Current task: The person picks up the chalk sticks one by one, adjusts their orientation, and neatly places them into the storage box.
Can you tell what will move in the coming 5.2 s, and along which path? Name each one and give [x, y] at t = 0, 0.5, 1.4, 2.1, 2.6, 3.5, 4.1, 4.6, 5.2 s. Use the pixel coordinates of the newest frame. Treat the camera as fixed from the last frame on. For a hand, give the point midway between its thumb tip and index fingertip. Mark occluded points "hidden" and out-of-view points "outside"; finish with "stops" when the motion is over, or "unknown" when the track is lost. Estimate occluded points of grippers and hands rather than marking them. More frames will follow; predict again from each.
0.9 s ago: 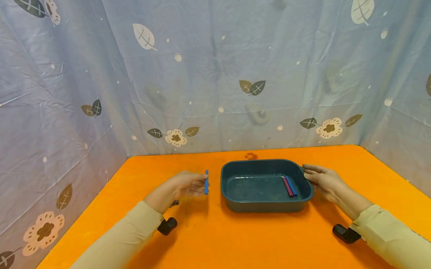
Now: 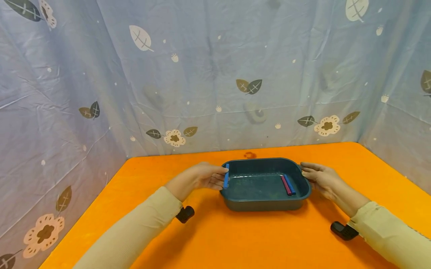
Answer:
blue chalk stick: [227, 176] [239, 172] [254, 167] [269, 171] [274, 180] [283, 188] stops
left hand: [229, 174] [242, 170] [257, 164] [272, 171] [277, 179] [281, 180] [263, 168] [242, 174] [220, 179]

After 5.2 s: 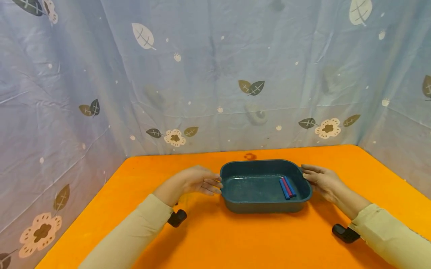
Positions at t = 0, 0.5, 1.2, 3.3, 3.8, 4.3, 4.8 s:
left hand: [221, 179] [205, 182] [181, 186] [164, 199] unknown

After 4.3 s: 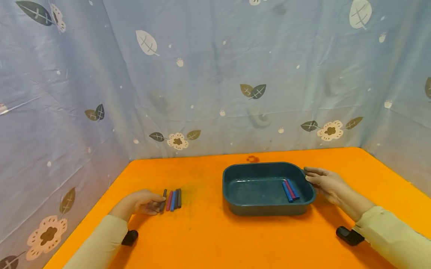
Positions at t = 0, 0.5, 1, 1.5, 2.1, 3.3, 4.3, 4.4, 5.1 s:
dark gray chalk stick: [165, 199] [163, 198] [178, 196] [190, 197] [203, 192] [231, 180] [255, 175] [256, 175] [268, 175]

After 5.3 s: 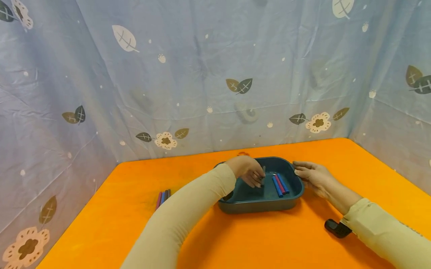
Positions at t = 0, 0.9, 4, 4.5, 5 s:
dark gray chalk stick: [263, 176] [272, 187] stops
left hand: [267, 178] [270, 183] [168, 191] [157, 193] [158, 200]

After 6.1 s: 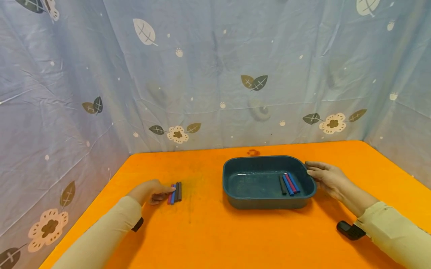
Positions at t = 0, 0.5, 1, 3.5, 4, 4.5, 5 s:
pink chalk stick: [170, 195] [171, 195] [168, 191] [239, 162] [254, 162] [264, 161] [272, 176]
left hand: [171, 192] [170, 192] [169, 192] [242, 161] [257, 162] [267, 161] [275, 175]

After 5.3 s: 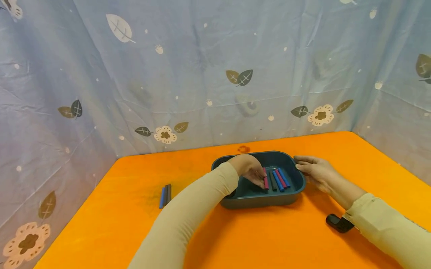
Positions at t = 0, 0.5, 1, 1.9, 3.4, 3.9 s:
left hand: [268, 179] [269, 181] [257, 163] [214, 171] [165, 179] [158, 184]

